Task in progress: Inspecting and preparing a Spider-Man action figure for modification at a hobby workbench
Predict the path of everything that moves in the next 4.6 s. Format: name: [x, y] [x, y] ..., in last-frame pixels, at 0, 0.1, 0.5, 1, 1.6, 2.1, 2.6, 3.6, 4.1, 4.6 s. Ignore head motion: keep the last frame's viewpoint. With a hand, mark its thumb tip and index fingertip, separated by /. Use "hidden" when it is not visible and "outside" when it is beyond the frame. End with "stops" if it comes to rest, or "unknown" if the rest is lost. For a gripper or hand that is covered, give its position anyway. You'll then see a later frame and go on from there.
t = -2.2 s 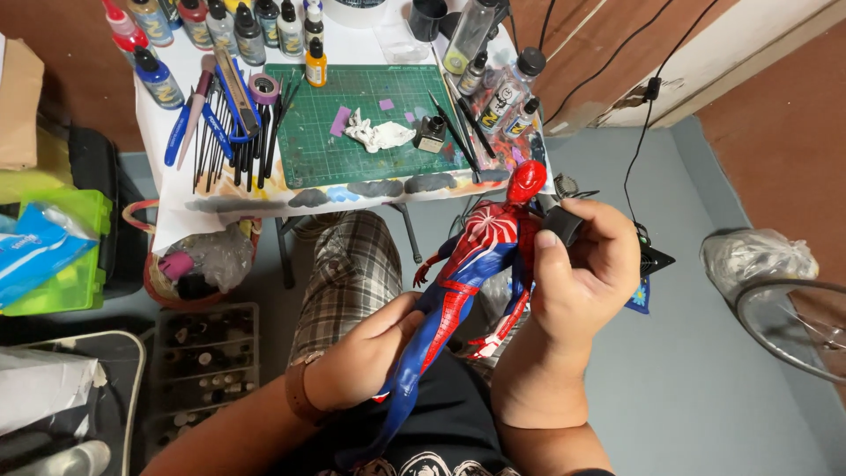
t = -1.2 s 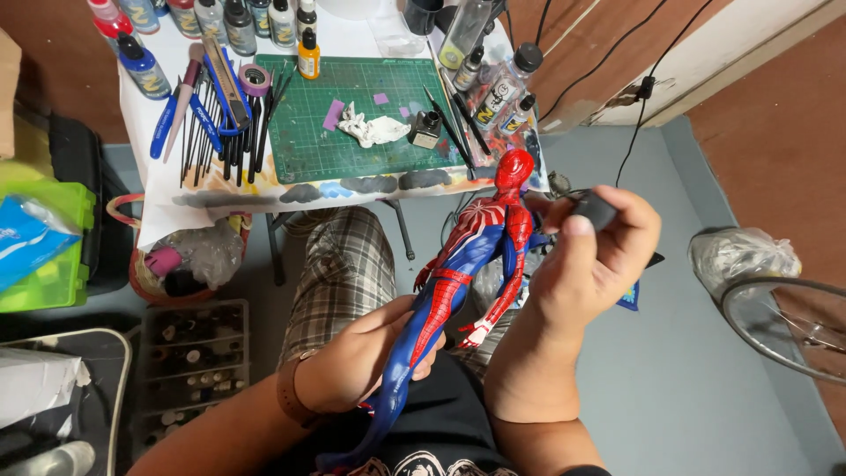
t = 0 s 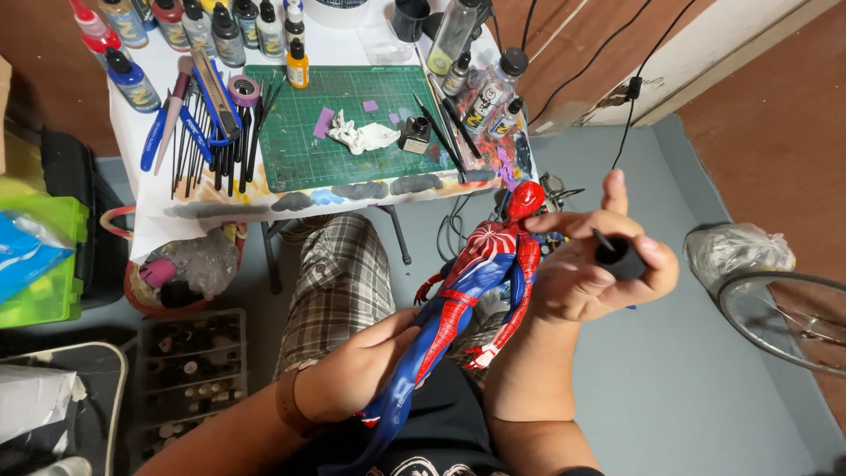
red and blue Spider-Man action figure: [463, 286] [461, 285] [454, 278] [396, 238] [350, 237] [356, 240] [367, 241] [391, 255] [407, 267] [406, 279]
black bottle cap with applicator brush: [620, 258] [643, 267] [663, 256] [511, 173] [445, 118] [430, 117] [474, 110] [571, 174] [556, 241] [571, 275]
left hand: [415, 330]/[439, 321] [414, 328]/[438, 322] [412, 319]/[430, 328] [379, 286]/[388, 269] [332, 278]/[344, 255] [335, 279]/[349, 258] [349, 285]/[355, 259] [368, 308]/[366, 277] [383, 317]/[387, 298] [384, 308]/[396, 281]
right hand: [607, 279]/[643, 248] [633, 294]/[671, 258] [652, 275]/[680, 246] [509, 176]/[513, 164] [440, 125]/[444, 106] [422, 123]/[424, 113] [467, 114]/[471, 107] [560, 183]/[581, 167] [536, 250]/[574, 230] [551, 285]/[586, 258]

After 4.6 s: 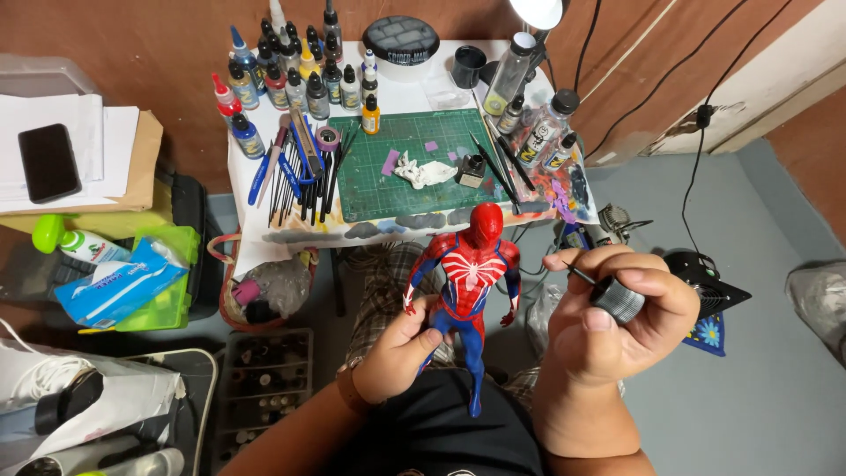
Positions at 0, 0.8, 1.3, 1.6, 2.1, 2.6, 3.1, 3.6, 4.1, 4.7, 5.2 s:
red and blue Spider-Man action figure: [461, 304] [457, 299] [455, 319] [443, 315] [434, 312] stops
black bottle cap with applicator brush: [617, 300] [629, 334] [665, 398] [680, 408] [647, 408] [629, 404] [614, 402] [609, 396] stops
left hand: [441, 331]/[452, 306] [437, 312]/[446, 279] [437, 318]/[442, 296] [403, 324]/[405, 299] [381, 307]/[389, 297] [368, 303]/[386, 297] [375, 297]/[392, 297] [376, 294]/[395, 297] stops
right hand: [596, 309]/[632, 285] [608, 349]/[643, 316] [646, 416]/[674, 380] [662, 425]/[685, 392] [632, 427]/[653, 390] [612, 419]/[631, 384] [578, 408]/[608, 381] [578, 405]/[606, 376] stops

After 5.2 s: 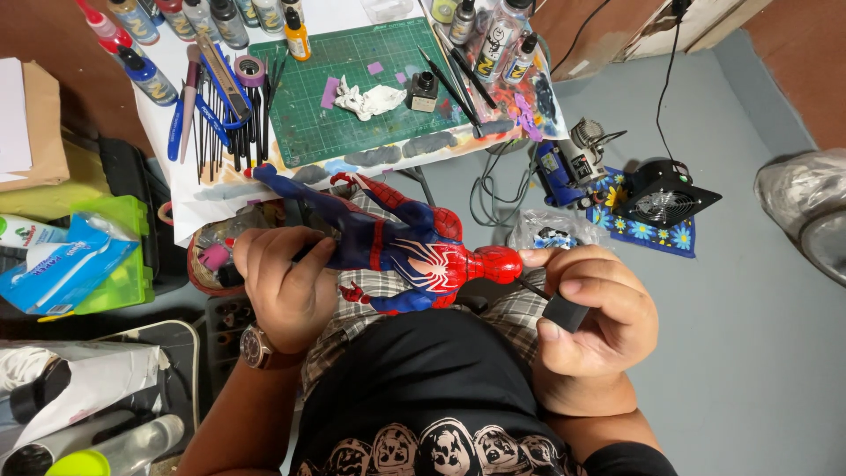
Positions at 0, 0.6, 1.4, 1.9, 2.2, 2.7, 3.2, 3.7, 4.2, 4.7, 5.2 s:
left hand: [321, 240]/[338, 240] [304, 237]/[324, 245] [311, 235]/[325, 244] stops

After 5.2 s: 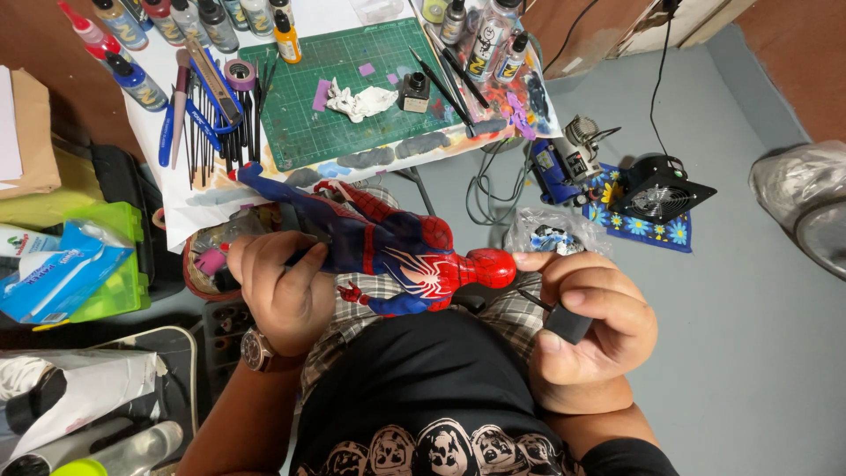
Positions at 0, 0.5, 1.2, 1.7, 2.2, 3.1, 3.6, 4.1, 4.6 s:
red and blue Spider-Man action figure: [377, 249] [384, 248] [383, 236] [384, 227] [387, 227] [377, 227] [322, 218] [308, 200] [338, 207]
black bottle cap with applicator brush: [568, 323] [598, 323] [611, 298] [599, 264] [618, 264] [602, 199] [463, 129] [512, 138] [575, 270]
left hand: [307, 237]/[329, 242] [304, 258]/[328, 244] [325, 254]/[331, 238] [349, 249]/[333, 232] [338, 255]/[338, 234] [329, 240]/[330, 232] [287, 228]/[273, 229] [293, 221]/[269, 220] [328, 235]/[307, 225]
right hand: [532, 335]/[566, 304] [586, 346]/[606, 306] [596, 321]/[619, 276] [599, 283]/[618, 247] [609, 294]/[636, 248] [597, 218]/[620, 183] [456, 131]/[468, 112] [509, 145]/[526, 120] [552, 299]/[602, 257]

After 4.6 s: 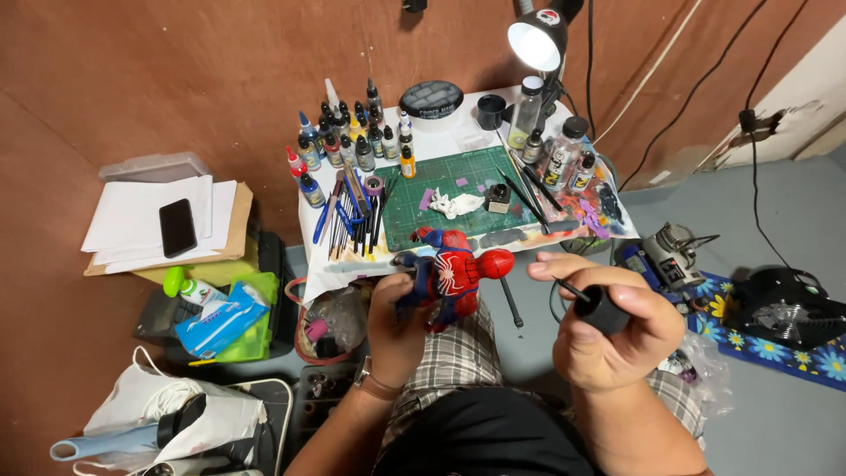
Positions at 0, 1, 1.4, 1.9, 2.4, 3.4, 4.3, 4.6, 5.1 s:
red and blue Spider-Man action figure: [434, 278] [436, 275] [444, 277] [453, 279] [458, 279] [430, 278] [451, 298] stops
black bottle cap with applicator brush: [601, 309] [609, 228] [582, 260] [603, 261] [614, 244] [568, 213] [582, 284] [601, 287] [633, 273]
left hand: [423, 300]/[409, 288] [440, 302]/[415, 284] [432, 309]/[420, 289] [438, 312]/[428, 289] [443, 315]/[439, 292] [419, 313]/[407, 288] [434, 318]/[435, 281] [434, 318]/[439, 295] [432, 318]/[440, 295]
right hand: [586, 331]/[620, 299] [597, 236]/[621, 213] [567, 282]/[583, 251] [593, 285]/[611, 248] [612, 264]/[620, 230] [569, 217]/[571, 198] [570, 301]/[592, 267] [595, 308]/[617, 271] [643, 295]/[643, 260]

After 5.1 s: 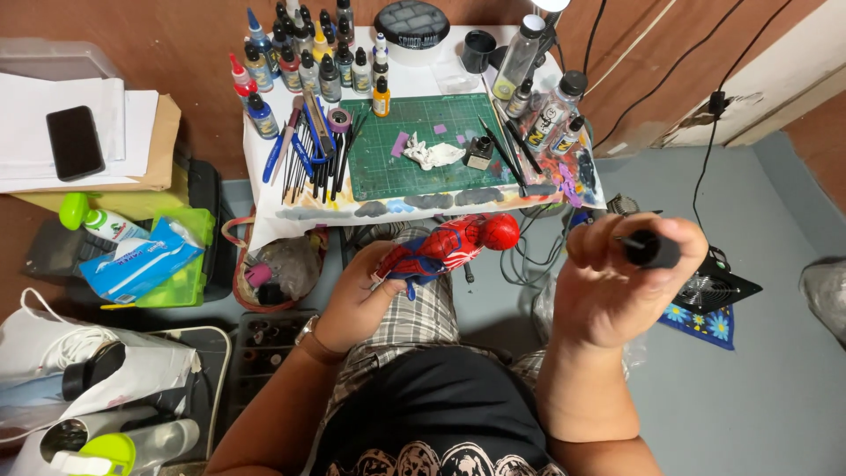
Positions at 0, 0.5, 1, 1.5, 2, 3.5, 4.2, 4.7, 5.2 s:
black bottle cap with applicator brush: [650, 250] [592, 288] [580, 295] [578, 298] [576, 299] [580, 301] stops
left hand: [402, 276]/[411, 251] [402, 275]/[397, 246] [385, 272]/[390, 243] [381, 274]/[383, 244] [383, 278]/[383, 245] [389, 279]/[386, 246] [392, 275]/[388, 248] stops
right hand: [664, 276]/[660, 235] [577, 301]/[605, 274] [554, 302]/[584, 278] [551, 305]/[583, 281] [549, 306]/[578, 279] [552, 304]/[583, 280] stops

